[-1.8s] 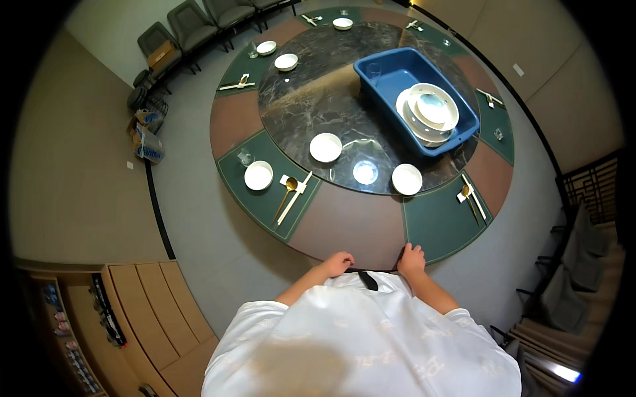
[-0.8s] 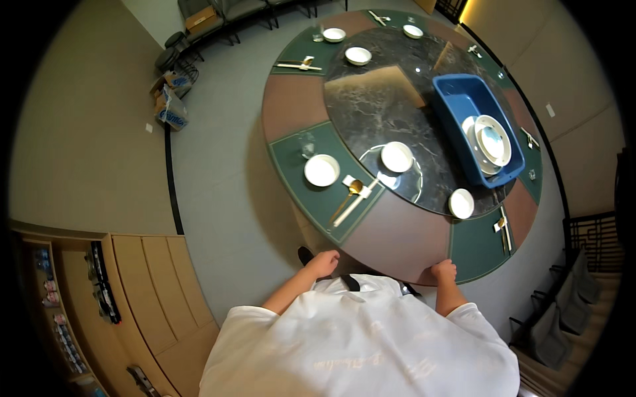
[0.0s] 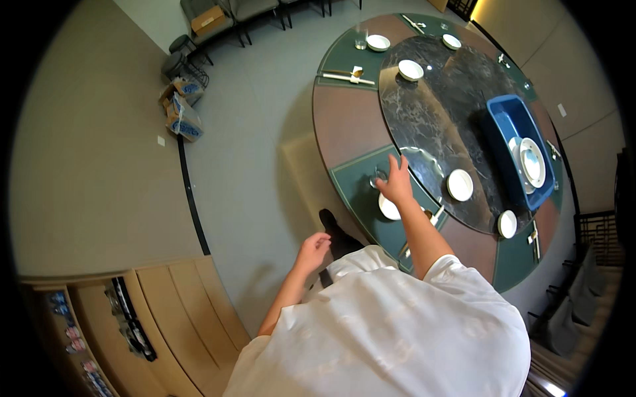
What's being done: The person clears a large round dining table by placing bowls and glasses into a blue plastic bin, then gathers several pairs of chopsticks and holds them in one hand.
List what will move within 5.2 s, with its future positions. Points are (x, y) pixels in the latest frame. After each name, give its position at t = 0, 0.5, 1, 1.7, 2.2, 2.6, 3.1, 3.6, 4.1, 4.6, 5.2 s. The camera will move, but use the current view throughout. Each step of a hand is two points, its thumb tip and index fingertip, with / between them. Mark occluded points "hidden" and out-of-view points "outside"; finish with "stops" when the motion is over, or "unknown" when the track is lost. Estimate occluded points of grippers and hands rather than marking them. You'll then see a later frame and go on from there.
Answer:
clear drinking glass: (378, 179) (378, 168) (374, 175) (266, 50) (275, 26) (305, 13) outside outside outside outside outside
clear drinking glass: (361, 39) (361, 39) (361, 39) (361, 39) (361, 39) (361, 39) (364, 41) (358, 16) outside outside outside
left hand: (327, 242)/(329, 238) (310, 177)/(312, 175) (313, 147)/(317, 147) (269, 66)/(277, 54) (277, 34)/(282, 29) (301, 18)/(310, 17) outside/(331, 6) outside outside outside outside
right hand: (379, 182)/(391, 158) (373, 173)/(385, 162) (378, 167)/(393, 163) (260, 49)/(272, 44) (314, 19)/(326, 17) (351, 40)/(364, 36) (358, 46)/(364, 45) (355, 19)/(360, 19) outside outside outside

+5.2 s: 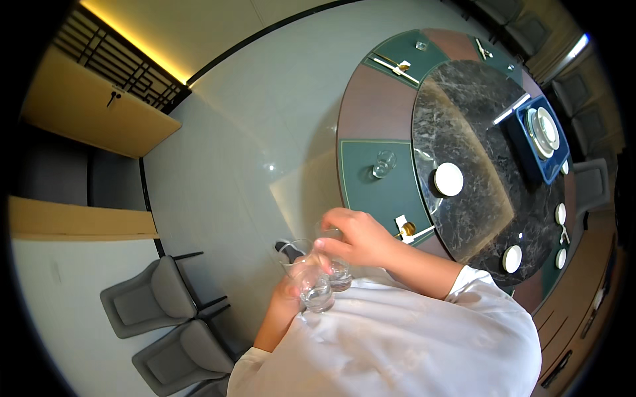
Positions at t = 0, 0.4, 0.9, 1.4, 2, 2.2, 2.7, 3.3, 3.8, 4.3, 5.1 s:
clear drinking glass: (311, 285) (282, 236) (212, 157) (208, 91) (266, 23) (282, 11) outside outside outside outside outside
clear drinking glass: (335, 262) (312, 220) (236, 144) (229, 77) (289, 15) (305, 6) outside outside outside outside outside
clear drinking glass: (383, 166) (383, 166) (386, 169) (360, 132) (281, 17) (296, 9) outside outside outside outside outside
left hand: (295, 293)/(328, 267) (265, 245)/(305, 237) (197, 159)/(233, 165) (196, 92)/(224, 93) (255, 20)/(280, 27) (271, 7)/(295, 17) outside/(315, 5) outside outside outside outside
right hand: (321, 245)/(330, 232) (314, 195)/(320, 185) (384, 175)/(394, 172) (363, 136)/(370, 140) (283, 21)/(294, 19) (297, 12)/(309, 9) outside outside outside outside (420, 39)/(431, 44)

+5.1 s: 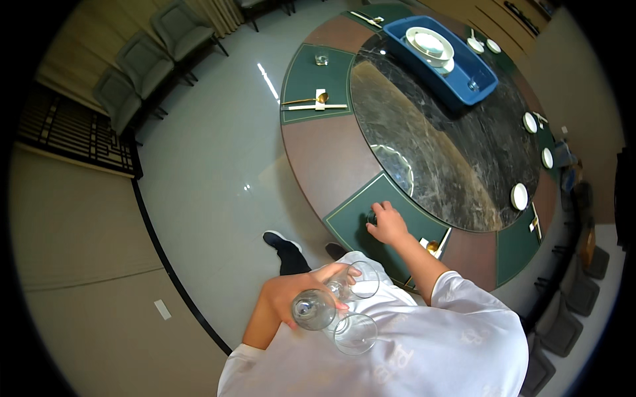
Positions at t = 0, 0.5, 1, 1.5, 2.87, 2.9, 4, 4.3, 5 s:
clear drinking glass: (313, 310) (238, 255) (180, 213) (186, 139) (259, 63) (260, 62) (213, 67) (202, 71) (203, 73)
clear drinking glass: (356, 282) (279, 241) (208, 200) (223, 130) (292, 70) (292, 69) (243, 71) (227, 76) (227, 85)
clear drinking glass: (353, 331) (263, 291) (189, 245) (193, 164) (271, 74) (271, 73) (208, 85) (193, 90) (190, 96)
clear drinking glass: (373, 217) (375, 218) (374, 222) (399, 149) (448, 87) (448, 87) (404, 112) (393, 120) (387, 129)
blue plastic bin: (440, 61) (440, 61) (440, 61) (440, 61) (440, 61) (440, 61) (425, 80) (419, 91) (420, 103)
left hand: (285, 333)/(342, 310) (214, 270)/(259, 264) (161, 224)/(196, 223) (164, 147)/(204, 147) (238, 55)/(274, 74) (238, 54)/(273, 73) (193, 66)/(222, 76) (182, 74)/(207, 80) (186, 70)/(207, 88)
right hand: (371, 226)/(377, 208) (373, 204)/(389, 196) (370, 214)/(391, 211) (391, 133)/(406, 140) (443, 79)/(457, 87) (443, 79)/(456, 88) (401, 104)/(416, 117) (390, 111)/(404, 126) (384, 121)/(398, 136)

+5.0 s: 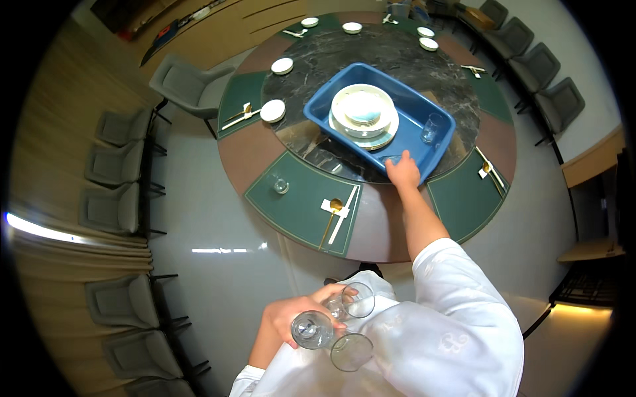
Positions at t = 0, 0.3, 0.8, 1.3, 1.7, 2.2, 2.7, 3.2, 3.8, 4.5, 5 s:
clear drinking glass: (311, 330) (353, 299) (387, 275) (407, 256) (412, 255) (381, 254) (355, 239) (329, 208) (284, 228) (292, 227) (285, 216)
clear drinking glass: (352, 302) (408, 262) (436, 224) (458, 208) (468, 214) (445, 222) (406, 219) (362, 198) (325, 195) (329, 192) (318, 183)
clear drinking glass: (350, 351) (412, 309) (452, 260) (474, 240) (482, 247) (447, 256) (386, 228) (438, 142) (425, 145) (425, 140) (422, 138)
clear drinking glass: (393, 163) (397, 163) (422, 145) (426, 141) (425, 140) (430, 132) stops
left hand: (291, 351)/(341, 328) (329, 323)/(382, 299) (374, 299)/(411, 273) (390, 279)/(429, 259) (394, 275)/(434, 260) (355, 266)/(406, 265) (326, 245)/(375, 259) (310, 214)/(359, 216) (263, 241)/(307, 222) (271, 240)/(315, 224) (266, 225)/(312, 214)
right hand: (388, 161)/(404, 157) (393, 162)/(406, 156) (421, 148)/(424, 133) (426, 145)/(424, 131) (425, 142)/(423, 130) (432, 153)/(429, 135) (385, 295)/(364, 257) (464, 188)/(468, 137) (421, 152)/(433, 138) (421, 150)/(430, 135) (425, 153)/(433, 138)

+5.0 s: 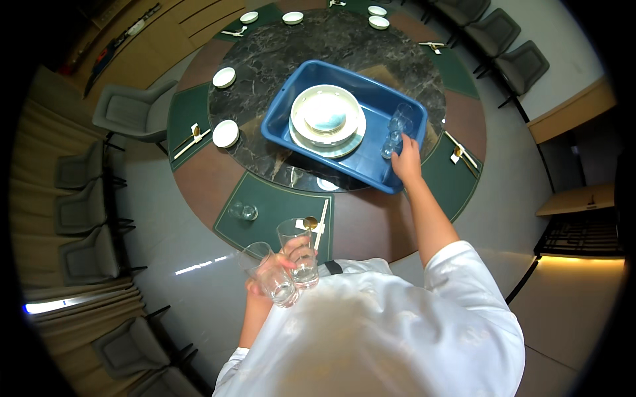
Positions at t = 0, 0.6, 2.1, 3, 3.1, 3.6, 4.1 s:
clear drinking glass: (269, 275) (300, 248) (271, 255) (351, 222) (368, 197) (393, 176) (386, 170)
clear drinking glass: (299, 253) (336, 245) (389, 155) (387, 162) stops
left hand: (254, 289)/(296, 266) (281, 261)/(329, 252) (253, 267)/(287, 246) (349, 247)/(338, 213) (342, 239)/(331, 207) (330, 241)/(329, 228) (333, 233)/(334, 222)
right hand: (395, 154)/(402, 137) (339, 244)/(335, 214) (383, 160)/(402, 153) (353, 225)/(362, 200) (378, 198)/(394, 180) (392, 176)/(412, 169) (381, 177)/(403, 167)

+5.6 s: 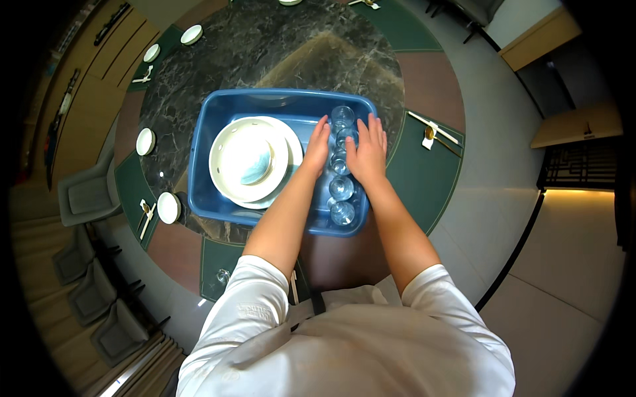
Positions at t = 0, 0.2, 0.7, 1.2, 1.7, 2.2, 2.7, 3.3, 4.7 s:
left hand: (326, 125)/(326, 117) (328, 120)/(335, 115) (330, 122)/(338, 119) (333, 121)/(339, 116) (332, 125)/(335, 120) (334, 125)/(334, 116) (334, 122)/(335, 115) (337, 118)/(339, 113) (299, 282)/(300, 275)
right hand: (349, 141)/(361, 122) (351, 144)/(361, 130) (355, 142)/(359, 137) (356, 138)/(357, 136) (357, 138)/(358, 137) (355, 137)/(356, 135) (349, 136)/(362, 123) (350, 135)/(362, 123) (380, 179)/(389, 165)

